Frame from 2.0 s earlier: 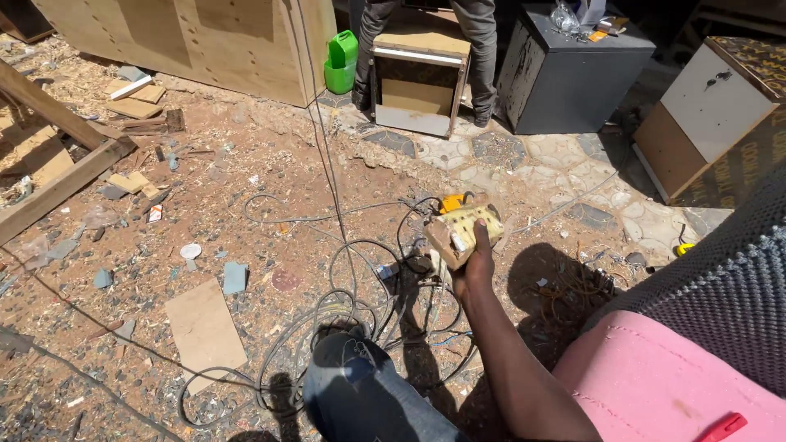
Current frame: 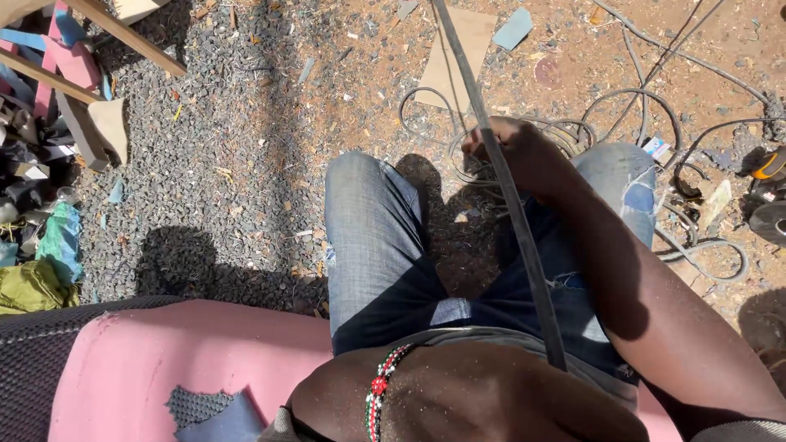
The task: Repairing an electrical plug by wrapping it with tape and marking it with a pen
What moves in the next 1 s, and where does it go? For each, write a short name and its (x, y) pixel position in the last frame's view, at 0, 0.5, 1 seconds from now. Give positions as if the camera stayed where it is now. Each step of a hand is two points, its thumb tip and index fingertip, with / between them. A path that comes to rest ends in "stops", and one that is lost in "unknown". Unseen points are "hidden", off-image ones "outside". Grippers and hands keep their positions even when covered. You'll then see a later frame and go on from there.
right hand: (470, 140)/(474, 151) (650, 81)/(649, 74) (502, 142)/(490, 143)

